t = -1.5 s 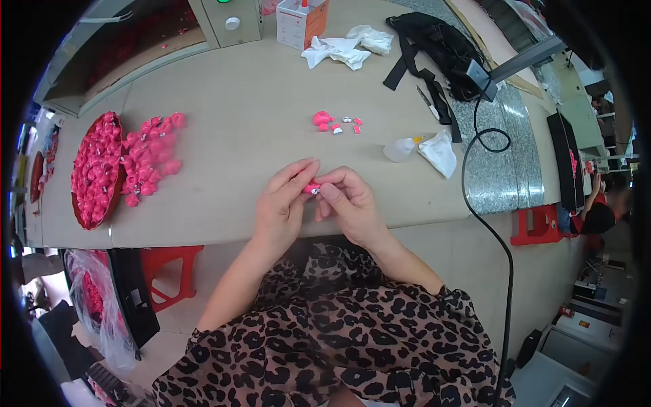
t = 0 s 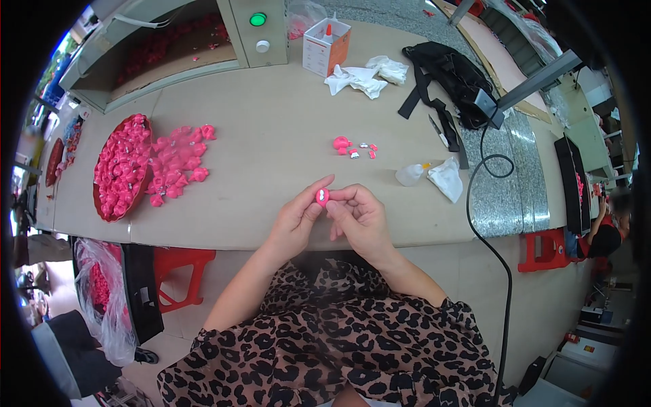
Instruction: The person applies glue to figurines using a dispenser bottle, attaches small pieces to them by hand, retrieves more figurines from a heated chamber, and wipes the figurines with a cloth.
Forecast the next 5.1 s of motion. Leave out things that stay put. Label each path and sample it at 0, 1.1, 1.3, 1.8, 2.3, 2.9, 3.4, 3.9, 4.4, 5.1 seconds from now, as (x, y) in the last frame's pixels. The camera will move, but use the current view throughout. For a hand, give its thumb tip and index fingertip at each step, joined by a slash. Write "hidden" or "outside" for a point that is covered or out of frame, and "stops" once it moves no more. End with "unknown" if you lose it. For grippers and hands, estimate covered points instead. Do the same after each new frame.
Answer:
pink figurine: (341, 143) (353, 146) (335, 166) (312, 188) stops
glue bottle with yellow nozzle: (411, 175) (415, 171) (422, 173) (384, 175) (363, 196) (358, 201) (356, 202) (358, 202) (358, 202) (364, 196)
left hand: (325, 202)/(332, 181) (347, 150)/(342, 139) (339, 176)/(332, 162) (318, 196)/(312, 183) (315, 191)/(308, 184) (313, 192)/(307, 186) (314, 193)/(309, 186) stops
right hand: (336, 205)/(331, 197) (402, 179)/(415, 164) (418, 175)/(417, 162) (402, 176)/(391, 169) (361, 203)/(369, 187) (351, 208)/(363, 192) (349, 209)/(362, 193) (349, 209)/(363, 193) (349, 208)/(363, 194) (357, 200)/(369, 188)

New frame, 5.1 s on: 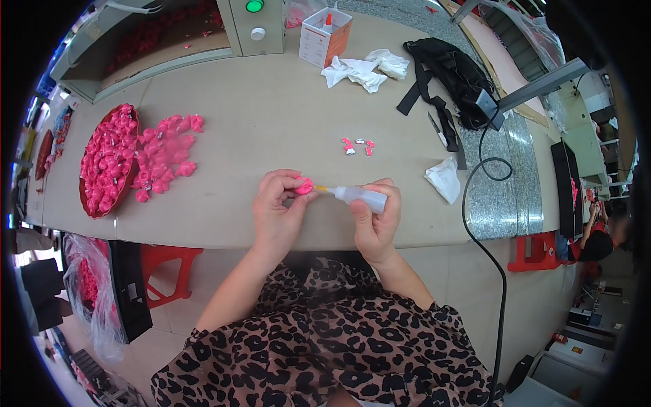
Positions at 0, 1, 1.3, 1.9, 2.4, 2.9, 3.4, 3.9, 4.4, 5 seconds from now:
pink figurine: (304, 186) (316, 191) (316, 192) (316, 192) (315, 190) (314, 189) (311, 188) (311, 188) (307, 191) (305, 192)
glue bottle with yellow nozzle: (361, 197) (375, 175) (374, 176) (373, 176) (372, 179) (371, 182) (370, 183) (371, 181) (375, 180) (368, 192)
left hand: (310, 194)/(304, 183) (307, 192)/(322, 181) (309, 193)/(323, 181) (308, 193)/(323, 182) (308, 194)/(319, 180) (307, 194)/(317, 178) (312, 196)/(312, 180) (313, 197)/(313, 179) (311, 202)/(304, 187) (311, 198)/(300, 189)
right hand: (353, 202)/(366, 189) (379, 171)/(377, 168) (375, 173)/(375, 169) (373, 173)/(374, 169) (371, 177)/(373, 174) (370, 179)/(373, 174) (368, 181)/(373, 176) (368, 180)/(373, 174) (382, 175)/(377, 173) (370, 189)/(372, 184)

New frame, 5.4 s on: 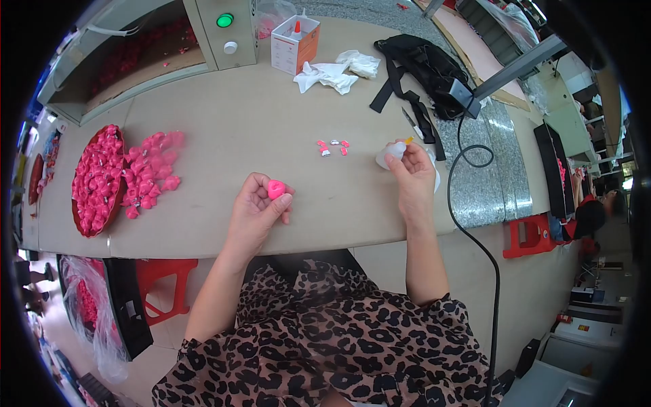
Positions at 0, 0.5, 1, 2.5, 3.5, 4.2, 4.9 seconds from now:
pink figurine: (276, 189) (291, 194) (289, 196) (299, 196) hidden (300, 196) hidden
small pink and white figurine piece: (344, 152) (344, 152) (327, 166) (305, 197) hidden hidden hidden
left hand: (288, 195)/(276, 189) (284, 194)/(284, 195) (288, 193)/(288, 185) (300, 195)/(310, 194) (296, 186)/(310, 193) stops
right hand: (391, 155)/(399, 143) (362, 169)/(370, 169) (330, 166)/(330, 168) (311, 182)/(302, 193) stops

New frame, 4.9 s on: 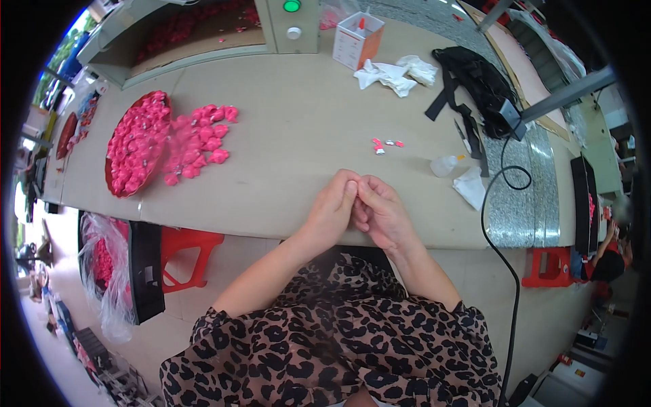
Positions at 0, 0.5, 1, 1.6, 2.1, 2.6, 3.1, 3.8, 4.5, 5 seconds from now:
pink figurine: hidden hidden (353, 188) (349, 196) (352, 199) (351, 199) (352, 202) (351, 201) (352, 200) (283, 154)
small pink and white figurine piece: hidden hidden (361, 184) hidden hidden hidden hidden (358, 201) (321, 170) (292, 147)
left hand: (352, 180)/(360, 188) (353, 179)/(362, 187) (346, 185)/(358, 179) (348, 202)/(354, 183) (353, 204)/(356, 179) (353, 204)/(356, 182) (349, 208)/(356, 186) (350, 206)/(356, 182) (357, 209)/(356, 180) (287, 161)/(281, 141)
right hand: (363, 180)/(357, 189) (364, 180)/(358, 190) (372, 175)/(358, 191) (366, 185)/(362, 200) (367, 189)/(364, 202) (365, 192)/(362, 202) (365, 196)/(361, 203) (369, 196)/(360, 201) (369, 195)/(362, 200) (391, 182)/(382, 181)

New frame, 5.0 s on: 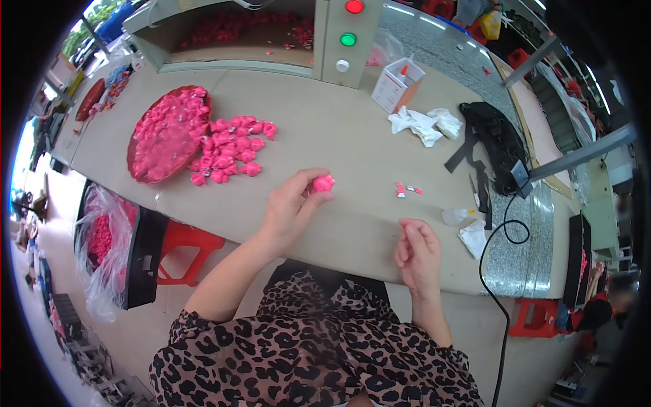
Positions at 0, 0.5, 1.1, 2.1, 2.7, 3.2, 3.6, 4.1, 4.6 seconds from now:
pink figurine: (322, 184) (361, 226) (362, 242) (353, 243) (347, 240) (355, 243) (365, 242) (356, 242) (356, 243)
small pink and white figurine piece: (332, 180) (370, 223) hidden hidden hidden hidden hidden hidden hidden
left hand: (325, 192)/(323, 172) (365, 239)/(362, 220) (365, 252)/(375, 231) (365, 250)/(373, 234) stops
right hand: (411, 227)/(403, 224) (382, 228)/(373, 224) (379, 234)/(376, 240) (371, 238)/(373, 245) stops

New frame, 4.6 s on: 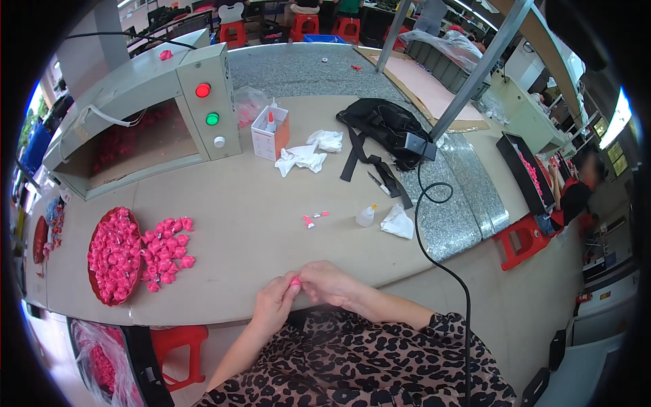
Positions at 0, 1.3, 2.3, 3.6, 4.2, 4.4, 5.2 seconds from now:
pink figurine: (296, 282) (161, 205) stops
pink figurine: hidden hidden hidden (276, 218) (286, 240) (287, 237) (282, 242)
left hand: (296, 286)/(298, 274) (188, 210)/(189, 204) (176, 108)/(177, 102) (279, 224)/(283, 211) (286, 243)/(291, 227) (293, 244)/(292, 223) (285, 246)/(286, 233)
right hand: (299, 274)/(300, 279) (303, 222)/(303, 210) (298, 216)/(290, 204) (300, 225)/(298, 215) (295, 240)/(291, 231) (297, 238)/(291, 231) (344, 227)/(354, 215)

